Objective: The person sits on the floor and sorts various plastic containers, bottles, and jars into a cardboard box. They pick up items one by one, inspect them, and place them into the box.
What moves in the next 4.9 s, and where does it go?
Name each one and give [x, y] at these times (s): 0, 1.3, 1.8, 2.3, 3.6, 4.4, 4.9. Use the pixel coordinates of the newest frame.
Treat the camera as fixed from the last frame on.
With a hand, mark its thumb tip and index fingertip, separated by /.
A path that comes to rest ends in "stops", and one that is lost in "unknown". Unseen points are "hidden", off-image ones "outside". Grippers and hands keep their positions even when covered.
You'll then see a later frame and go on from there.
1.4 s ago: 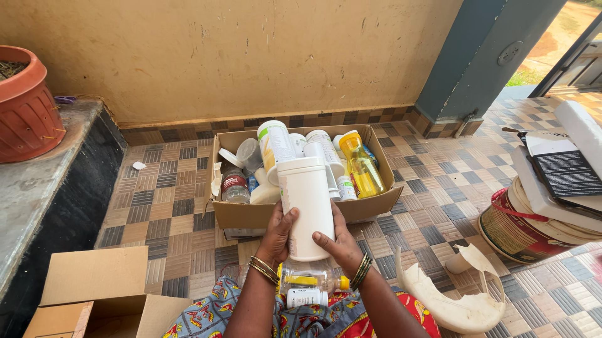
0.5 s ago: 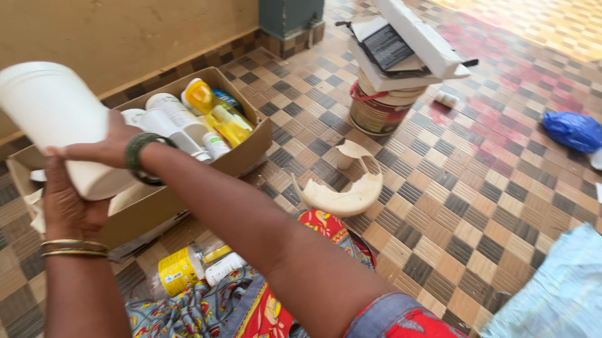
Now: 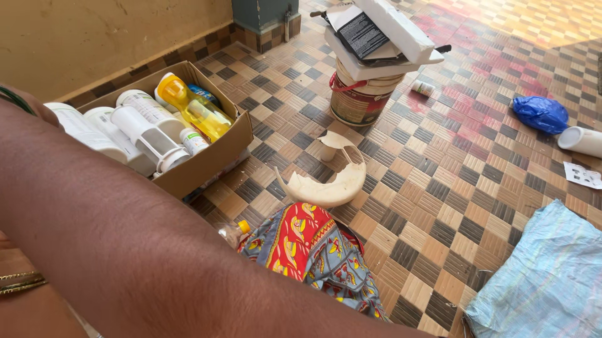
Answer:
plain white plastic jar: hidden [152, 184] [158, 201] [156, 206] [164, 99] [169, 106] [173, 105]
clear bottle with red label: [33, 198] [33, 198] [33, 198] [33, 198] [33, 198] [38, 197] [27, 186]
left hand: outside [175, 209]/[125, 180] [179, 231]/[143, 202] [175, 236]/[124, 203] [193, 144]/[182, 125] [72, 203]/[33, 205] [78, 186]/[30, 188]
right hand: outside/[27, 108] [176, 177]/[177, 164] [173, 219]/[186, 167] [173, 234]/[175, 188] [181, 118]/[193, 92] [187, 132]/[195, 101] [191, 146]/[196, 106]

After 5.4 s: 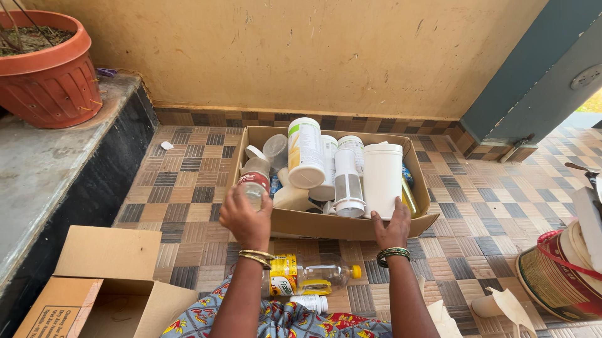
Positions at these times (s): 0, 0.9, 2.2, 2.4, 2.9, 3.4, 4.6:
clear bottle with red label: [254, 178] [337, 191] [323, 203] [312, 194] [256, 168] [258, 171] [273, 170]
white canister with green and yellow label: [305, 152] [305, 152] [305, 152] [305, 152] [287, 152] [297, 148] [422, 169]
left hand: [264, 196]/[242, 186] [286, 229]/[296, 217] [310, 244]/[309, 221] [305, 237]/[297, 212] [262, 197]/[249, 184] [261, 198]/[251, 187] [275, 201]/[265, 187]
right hand: [372, 213]/[399, 196] [327, 229]/[342, 207] [306, 265]/[344, 224] [312, 258]/[331, 221] [288, 183]/[309, 154] [300, 181]/[315, 149] [390, 179]/[409, 169]

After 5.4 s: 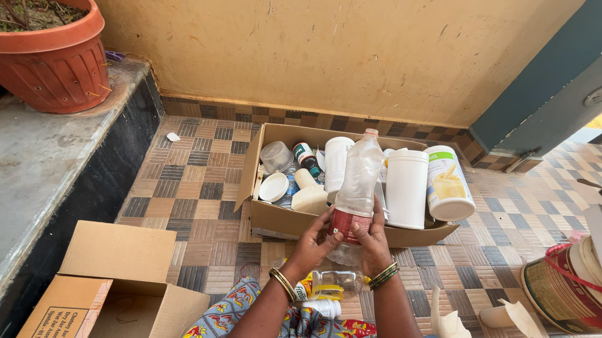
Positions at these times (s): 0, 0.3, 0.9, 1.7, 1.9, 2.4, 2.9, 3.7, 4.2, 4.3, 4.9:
clear bottle with red label: [357, 195] [358, 202] [326, 218] [321, 297] stops
round white lid: [274, 187] [274, 187] [274, 187] [276, 191] [278, 189] [274, 183] [305, 193] [345, 221] [344, 215] [339, 215] [329, 221]
left hand: [339, 236]/[335, 209] [316, 198]/[317, 192] [313, 257]/[306, 215] [277, 196]/[278, 188] [269, 184]/[273, 176] [271, 182]/[273, 174] [289, 192]/[285, 179] [332, 238]/[334, 225] [337, 236]/[336, 219] [329, 230]/[328, 212] [320, 227]/[321, 211]
right hand: [354, 224]/[371, 195] [355, 226]/[369, 200] [317, 239]/[331, 205] [308, 264]/[307, 241] [294, 211]/[291, 196] [281, 199]/[279, 192] [322, 184]/[317, 181] [360, 220]/[360, 205] [353, 226]/[362, 204] [352, 223]/[359, 205] [320, 250]/[329, 216]

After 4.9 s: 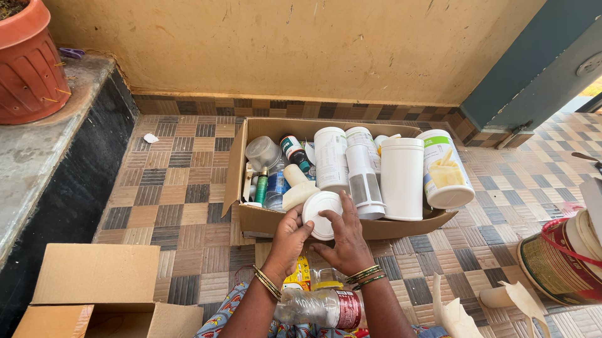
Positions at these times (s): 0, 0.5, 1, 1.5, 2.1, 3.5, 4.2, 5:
round white lid: [323, 214] [372, 188] [380, 186] [371, 190] [362, 195] [354, 194] stops
brown bottle with teal cap: [296, 154] [296, 154] [296, 154] [296, 154] [296, 154] [295, 146] [301, 138] [328, 233]
left hand: [313, 222]/[314, 204] [315, 219]/[313, 203] [314, 221]/[317, 210] [315, 221]/[317, 211] [302, 212]/[303, 203] [291, 161]/[284, 151] [281, 125]/[276, 127] [331, 248]/[327, 219]
right hand: [315, 247]/[323, 210] [353, 205]/[373, 183] [361, 206]/[378, 182] [352, 212]/[373, 184] [348, 217]/[372, 178] [300, 162]/[311, 156] [320, 144]/[325, 137] [327, 209]/[333, 192]

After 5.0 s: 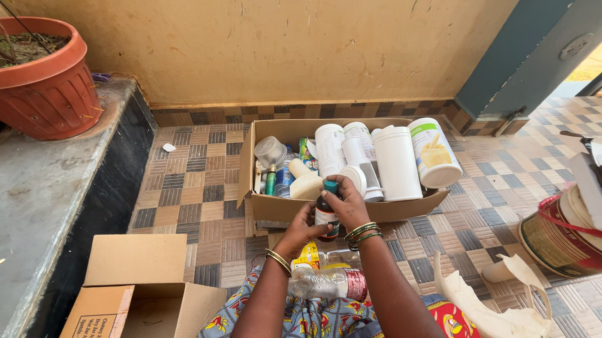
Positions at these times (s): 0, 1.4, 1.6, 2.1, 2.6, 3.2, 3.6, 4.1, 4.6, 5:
brown bottle with teal cap: [326, 213] [326, 209] [327, 209] [351, 188] [330, 173] [323, 173] hidden hidden hidden hidden
left hand: [330, 225]/[326, 204] [334, 227]/[325, 208] [331, 228]/[324, 206] [322, 212]/[318, 196] [317, 199]/[314, 185] [310, 193]/[313, 185] [277, 178]/[272, 168] [270, 177]/[264, 170] stops
right hand: [325, 193]/[329, 179] [328, 206]/[331, 194] [327, 209]/[334, 194] [353, 183]/[364, 172] [325, 170]/[343, 158] [318, 183]/[334, 167] [301, 172]/[311, 157] [273, 162]/[263, 150] [268, 157]/[261, 144] [268, 154]/[278, 129]

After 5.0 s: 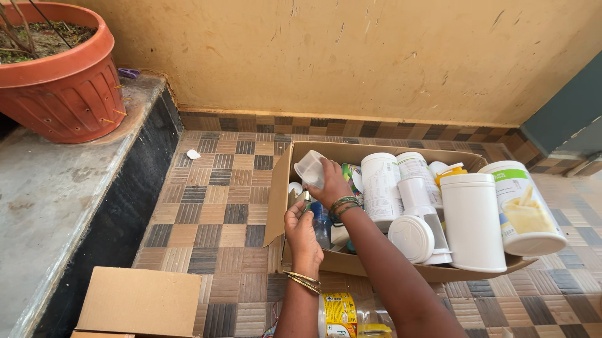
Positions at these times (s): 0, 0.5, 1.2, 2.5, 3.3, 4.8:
clear round plastic tub: [311, 169] [370, 229] [397, 328] [384, 297] [387, 293] [381, 228]
left hand: [309, 212]/[303, 202] [338, 226]/[338, 208] [383, 335]/[384, 297] [348, 288]/[342, 266] [375, 318]/[362, 297] [336, 267]/[331, 245]
right hand: [308, 187]/[322, 156] [403, 234]/[378, 225] [416, 306]/[406, 287] [421, 300]/[412, 290] [428, 300]/[410, 280] [379, 250]/[398, 203]

